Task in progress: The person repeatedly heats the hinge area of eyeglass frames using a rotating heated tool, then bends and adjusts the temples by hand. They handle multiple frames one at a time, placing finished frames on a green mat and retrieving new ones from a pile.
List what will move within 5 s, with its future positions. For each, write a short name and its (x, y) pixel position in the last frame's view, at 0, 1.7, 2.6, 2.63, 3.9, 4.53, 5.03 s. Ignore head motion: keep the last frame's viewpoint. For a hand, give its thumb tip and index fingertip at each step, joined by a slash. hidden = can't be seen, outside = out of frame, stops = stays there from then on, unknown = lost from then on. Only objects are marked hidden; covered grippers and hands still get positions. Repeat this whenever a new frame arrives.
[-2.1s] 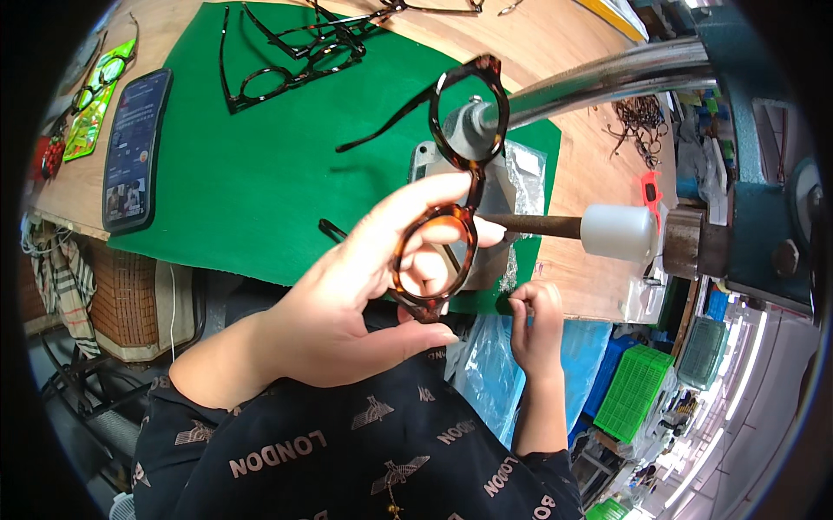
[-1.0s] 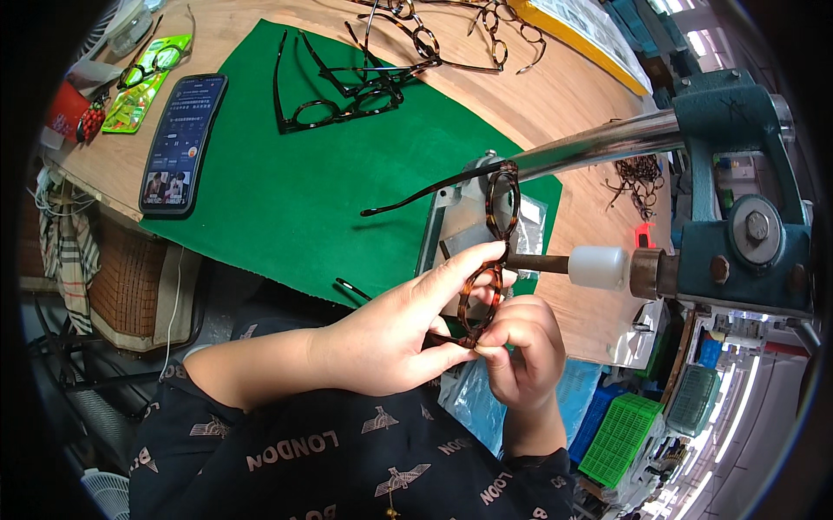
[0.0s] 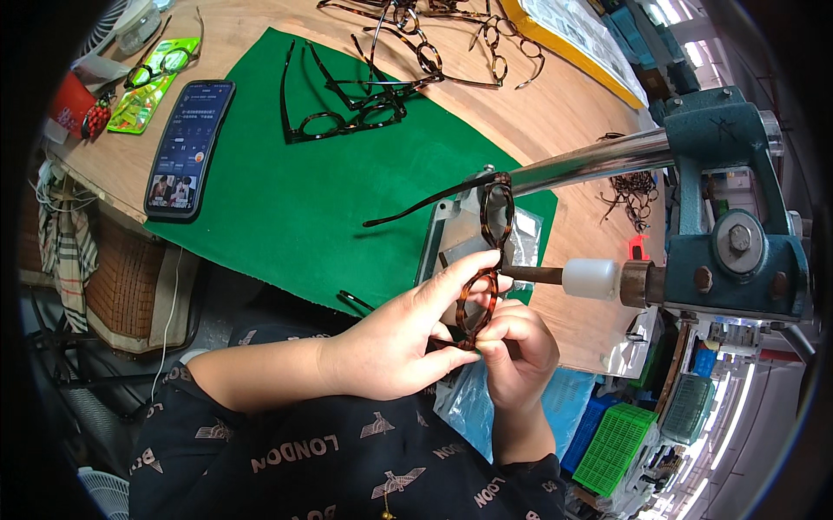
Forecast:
round tortoiseshell eyeglass frame: (489, 260) (576, 199) (371, 342) (376, 343) (451, 391) stops
left hand: (462, 357)/(496, 249) (574, 321)/(578, 177) (467, 391)/(449, 396) (467, 387)/(450, 396) (475, 407)/(481, 408) (474, 410)/(480, 413) (484, 406)/(491, 411)
right hand: (474, 337)/(482, 333) (725, 418)/(736, 374) (491, 342)/(496, 339) (491, 342)/(497, 339) (490, 343)/(499, 341) (485, 339)/(496, 334) (485, 332)/(465, 303)

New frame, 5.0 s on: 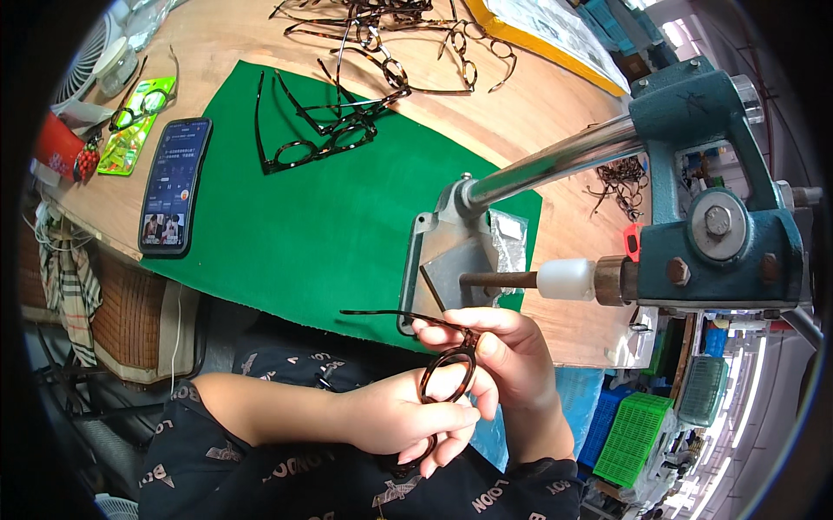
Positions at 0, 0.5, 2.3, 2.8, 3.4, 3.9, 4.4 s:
round tortoiseshell eyeglass frame: (440, 398) (494, 381) (502, 282) (315, 145) (263, 169) stops
round tortoiseshell eyeglass frame: (383, 56) (383, 56) (383, 56) (383, 56) (486, 96) (497, 88) (462, 98)
left hand: (471, 415)/(480, 419) (526, 387)/(531, 401) (508, 302)/(500, 320) (362, 139)/(374, 107) (494, 117)/(481, 98) (552, 70)/(474, 84) (467, 96)/(439, 129)
right hand: (467, 342)/(443, 315) (569, 343)/(517, 287) unknown

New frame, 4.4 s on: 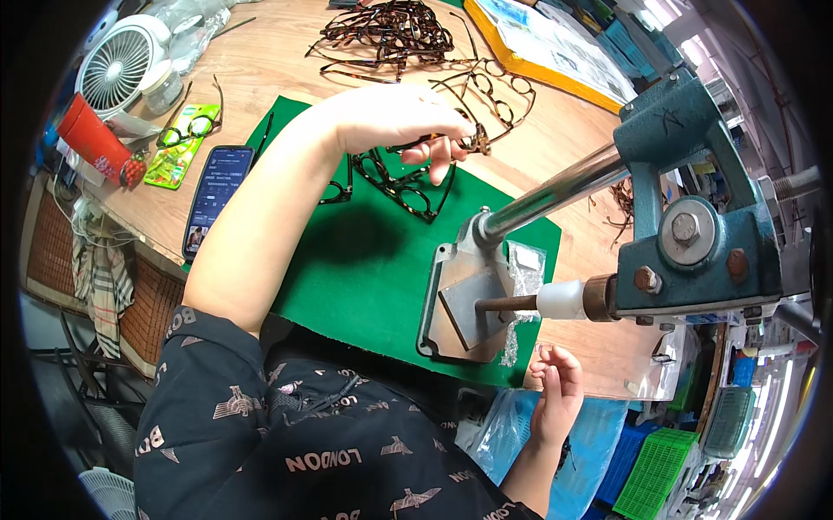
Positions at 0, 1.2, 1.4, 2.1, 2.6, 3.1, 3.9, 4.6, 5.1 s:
round tortoiseshell eyeglass frame: (471, 138) (469, 258) (473, 264) (477, 293) (478, 292) (489, 289) stops
left hand: (476, 136)/(454, 166) (446, 369)/(455, 230) (451, 373)/(469, 248) (475, 388)/(499, 291) (476, 388)/(504, 291) (478, 389)/(503, 285) (482, 386)/(503, 278) (485, 385)/(504, 281) (489, 386)/(506, 278)
right hand: (548, 369)/(555, 350) (504, 367)/(508, 365) (506, 367)/(511, 364) (478, 377)/(489, 374) (480, 376)/(488, 372) (489, 377)/(496, 368) (491, 375)/(498, 366) (495, 366)/(498, 362) (496, 365)/(500, 360)

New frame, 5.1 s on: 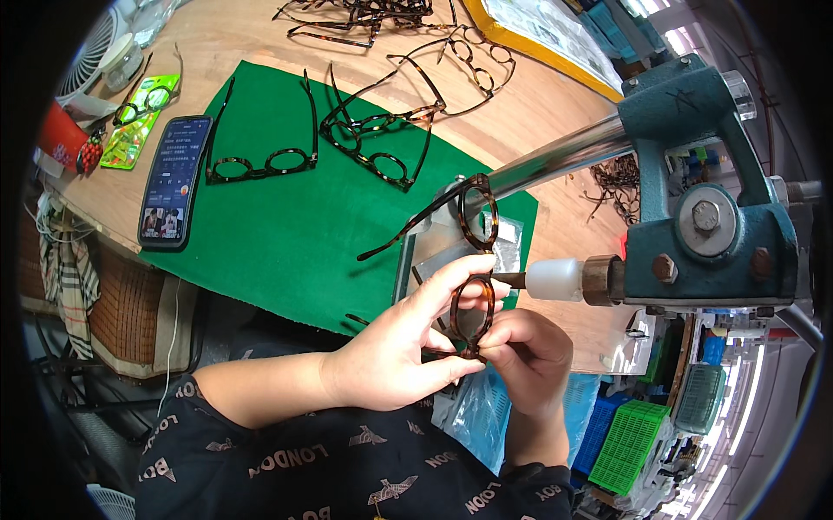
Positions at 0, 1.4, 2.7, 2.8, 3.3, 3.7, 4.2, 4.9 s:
round tortoiseshell eyeglass frame: (482, 265) (557, 205) (414, 378) (416, 380) (426, 397) stops
left hand: (473, 371)/(490, 255) (550, 328)/(553, 191) (453, 397)/(459, 380) (454, 398)/(459, 381) (463, 414)/(463, 413) (466, 417)/(462, 415) (462, 413)/(464, 413) (466, 409)/(466, 409)
right hand: (479, 348)/(483, 343) (735, 459)/(775, 376) (479, 350)/(485, 347) (479, 350)/(485, 347) (472, 355)/(480, 353) (463, 353)/(476, 350) (464, 350)/(474, 344) (468, 345)/(477, 340)

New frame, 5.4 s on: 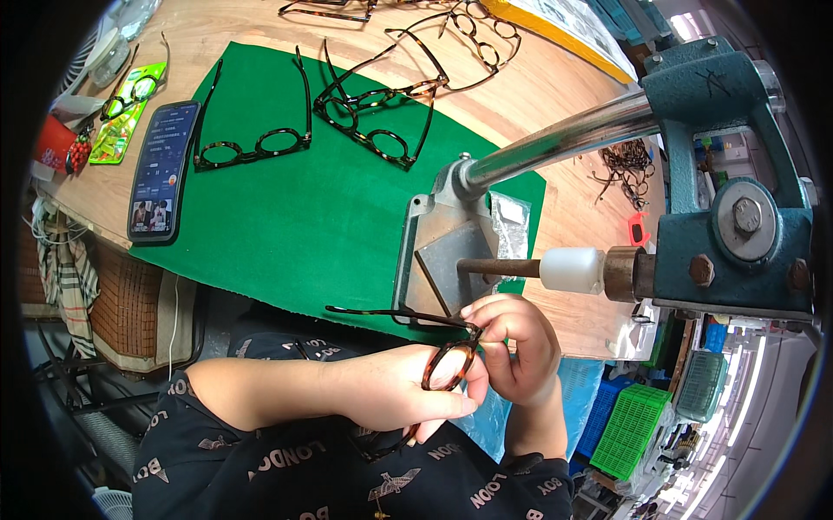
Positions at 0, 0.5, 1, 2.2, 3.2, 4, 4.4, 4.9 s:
left hand: (473, 407)/(472, 405) (473, 403)/(474, 402) (474, 401)/(474, 402) (476, 408)/(474, 406) (487, 406)/(481, 407) (482, 407)/(480, 409) (481, 405)/(479, 407) (491, 407)/(489, 409)

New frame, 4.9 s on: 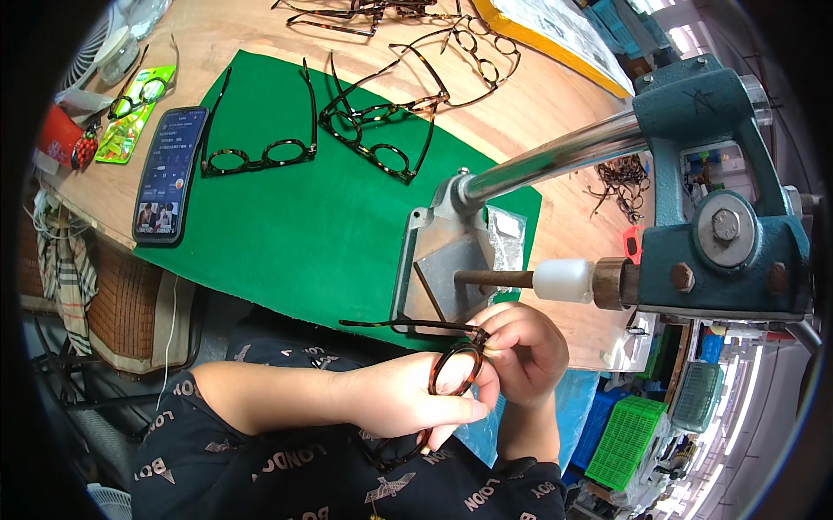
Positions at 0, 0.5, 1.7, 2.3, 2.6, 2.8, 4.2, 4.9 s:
round tortoiseshell eyeglass frame: (442, 396) (454, 399) (528, 355) (560, 339) (569, 337) (571, 339) (515, 377) (563, 346)
left hand: (485, 411)/(483, 414) (502, 411)/(500, 414) (588, 352)/(567, 377) (624, 325)/(579, 385) (616, 326)/(585, 372) (617, 323)/(585, 382) (570, 364)/(538, 420) (617, 325)/(586, 383)
right hand: (479, 345)/(490, 341) (491, 340)/(504, 336) (572, 346)/(589, 341) (597, 342)/(594, 342) (624, 342)/(617, 344) (671, 349)/(670, 340) (451, 340)/(447, 304) (591, 357)/(590, 342)

